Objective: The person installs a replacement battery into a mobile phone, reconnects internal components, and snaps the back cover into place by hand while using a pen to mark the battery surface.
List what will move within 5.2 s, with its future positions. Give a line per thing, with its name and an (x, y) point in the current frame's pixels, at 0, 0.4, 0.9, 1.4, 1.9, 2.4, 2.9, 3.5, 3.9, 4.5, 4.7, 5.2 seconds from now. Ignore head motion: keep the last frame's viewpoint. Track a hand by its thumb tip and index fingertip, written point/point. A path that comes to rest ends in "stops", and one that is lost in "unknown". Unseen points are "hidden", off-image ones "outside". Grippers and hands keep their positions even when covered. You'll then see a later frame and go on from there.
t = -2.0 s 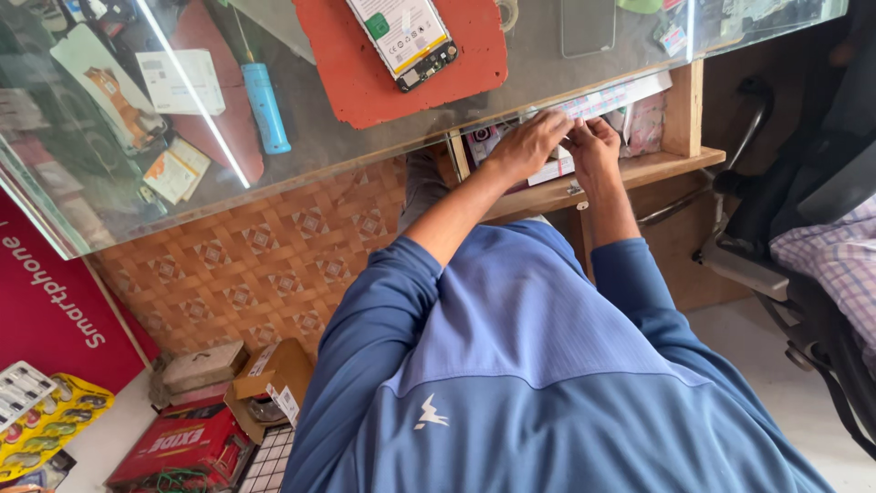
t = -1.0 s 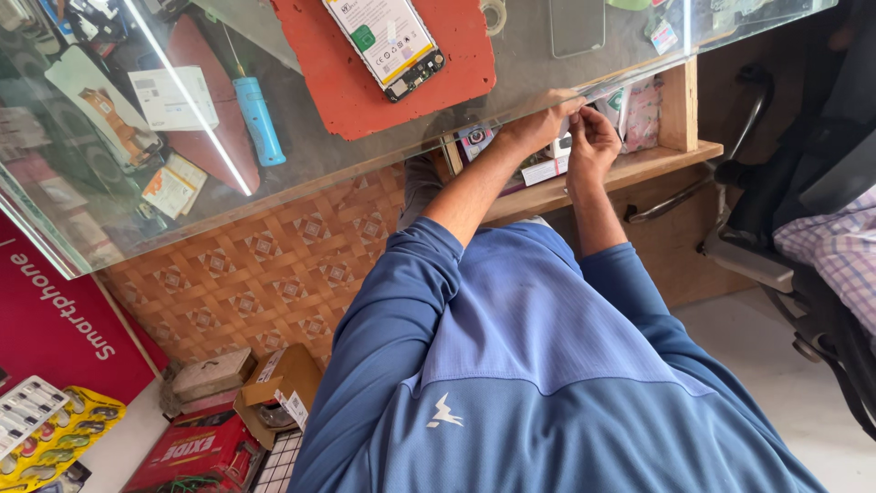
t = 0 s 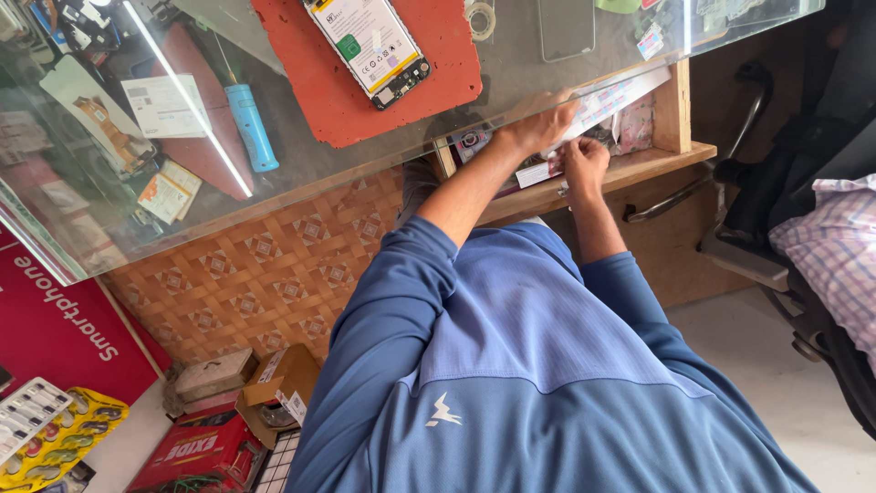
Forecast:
wooden drawer: (578, 152) (555, 127) hidden hidden hidden hidden hidden hidden hidden hidden hidden hidden
white sticker sheet: (612, 100) (558, 66) hidden hidden hidden hidden hidden hidden hidden hidden hidden hidden
small warranty sticker: hidden hidden (213, 47) outside outside outside (250, 35) (292, 14) (312, 18) outside outside outside
left hand: (573, 110)/(576, 102) (488, 166)/(487, 151) (207, 42)/(225, 32) outside outside outside outside outside (301, 20)/outside (303, 4)/(313, 4) (304, 1)/outside outside
right hand: (568, 131)/(563, 139) (557, 179)/(548, 174) (515, 61)/(517, 44) outside (518, 41)/(512, 34) (508, 29)/(503, 15) (503, 135)/(501, 134) (303, 3)/(302, 31) (335, 37)/(347, 32) outside outside outside

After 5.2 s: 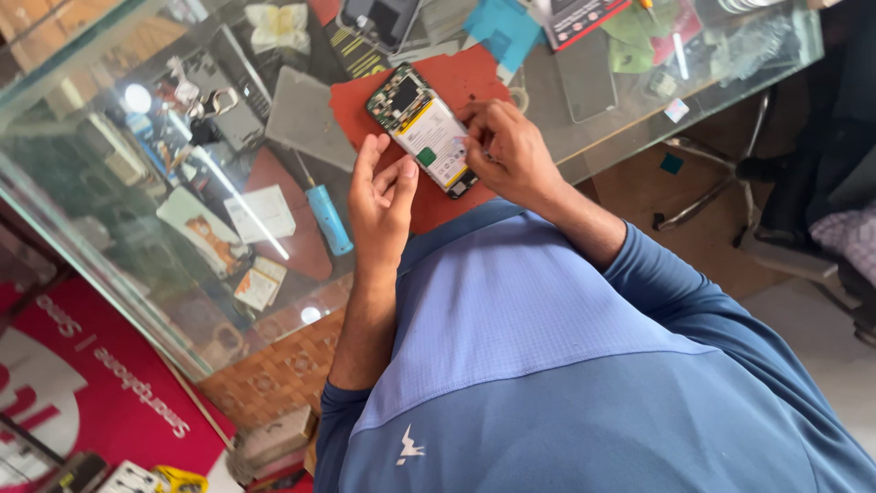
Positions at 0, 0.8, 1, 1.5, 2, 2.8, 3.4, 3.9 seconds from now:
opened smartphone with battery: (424, 131) (435, 120) (446, 118) (456, 122) (456, 96) (454, 118) stops
small warranty sticker: (458, 141) (471, 132) (476, 132) (476, 130) (473, 109) (472, 127) (467, 125) (460, 125)
left hand: (408, 165)/(372, 133) (439, 136)/(418, 98) (444, 133)/(430, 94) (461, 141)/(438, 95) (480, 120)/(458, 71) (450, 143)/(431, 94) (446, 145)/(416, 100) (450, 141)/(418, 102)
right hand: (467, 143)/(478, 136) (494, 125)/(498, 124) (495, 128)/(497, 133) (493, 130)/(500, 125) (510, 115)/(524, 115) (481, 128)/(489, 121) (459, 129)/(469, 121) (451, 126)/(463, 119)

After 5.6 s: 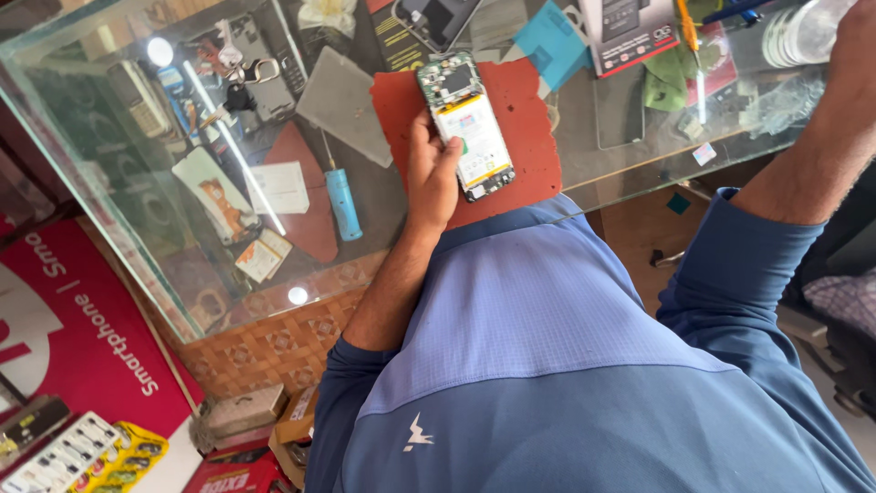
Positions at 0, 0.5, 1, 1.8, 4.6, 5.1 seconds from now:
small warranty sticker: (469, 125) (460, 142) stops
black marker pen: hidden hidden hidden (487, 239) (527, 172) (528, 172)
left hand: (459, 134)/(441, 99) (444, 144)/(415, 121) (440, 174)/(403, 150) (478, 234)/(463, 242) unknown

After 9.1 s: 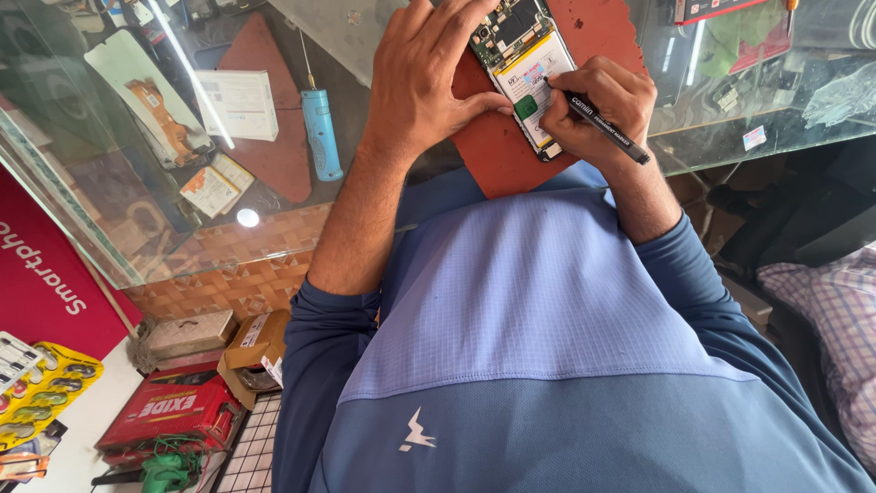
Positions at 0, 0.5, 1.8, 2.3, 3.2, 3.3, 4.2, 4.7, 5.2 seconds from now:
black marker pen: (598, 122) (603, 116) (600, 122) (603, 122) (605, 119) (603, 120) (607, 116) (605, 115) (652, 146)
left hand: (515, 113)/outside (512, 116)/outside (517, 118)/outside (516, 118)/outside (514, 118)/outside (515, 118)/outside (516, 118)/outside (514, 117)/outside (540, 151)/outside
right hand: (559, 87)/(560, 82) (558, 88)/(559, 81) (550, 98)/(552, 93) (551, 98)/(554, 93) (555, 96)/(556, 91) (556, 93)/(557, 90) (559, 90)/(562, 87) (560, 89)/(562, 86) (594, 154)/(565, 109)

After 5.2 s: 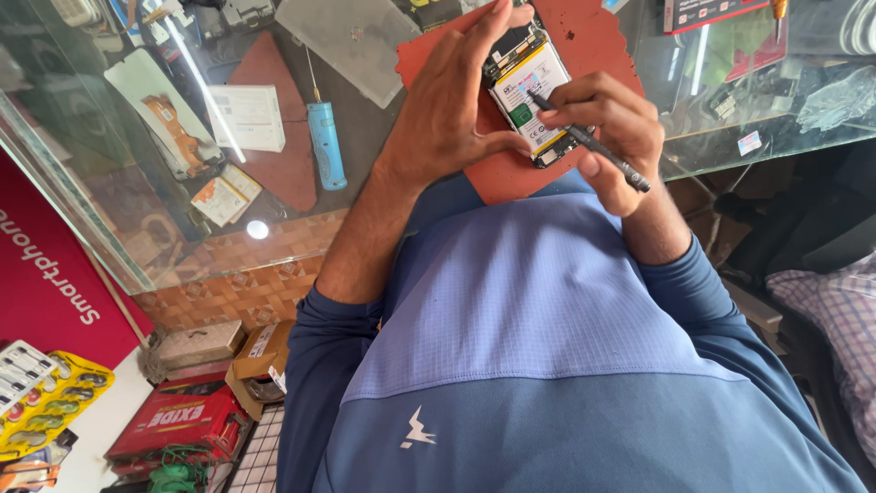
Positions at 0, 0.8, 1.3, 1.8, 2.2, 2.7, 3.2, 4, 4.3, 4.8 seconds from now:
opened smartphone with battery: (528, 85) (531, 80) (525, 97) (526, 94) (526, 89) (522, 81) (501, 83) (507, 98) stops
black marker pen: (590, 142) (598, 179) (802, 7) (785, 48) stops
left hand: (534, 157)/(495, 12) (579, 191)/(579, 62) (501, 143)/outside (504, 137)/(505, 60) (506, 134)/(500, 74) (496, 119)/(498, 2) (503, 103)/(495, 2) (507, 59)/(480, 49) (510, 58)/(481, 44) (507, 57)/(482, 42)
right hand: (584, 160)/(556, 117) (573, 160)/(567, 142) (701, 91)/(770, 36) (727, 72)/(755, 35) (541, 126)/(559, 81) (525, 132)/(534, 69) (526, 123)/(525, 78) (542, 94)/(542, 102) stops

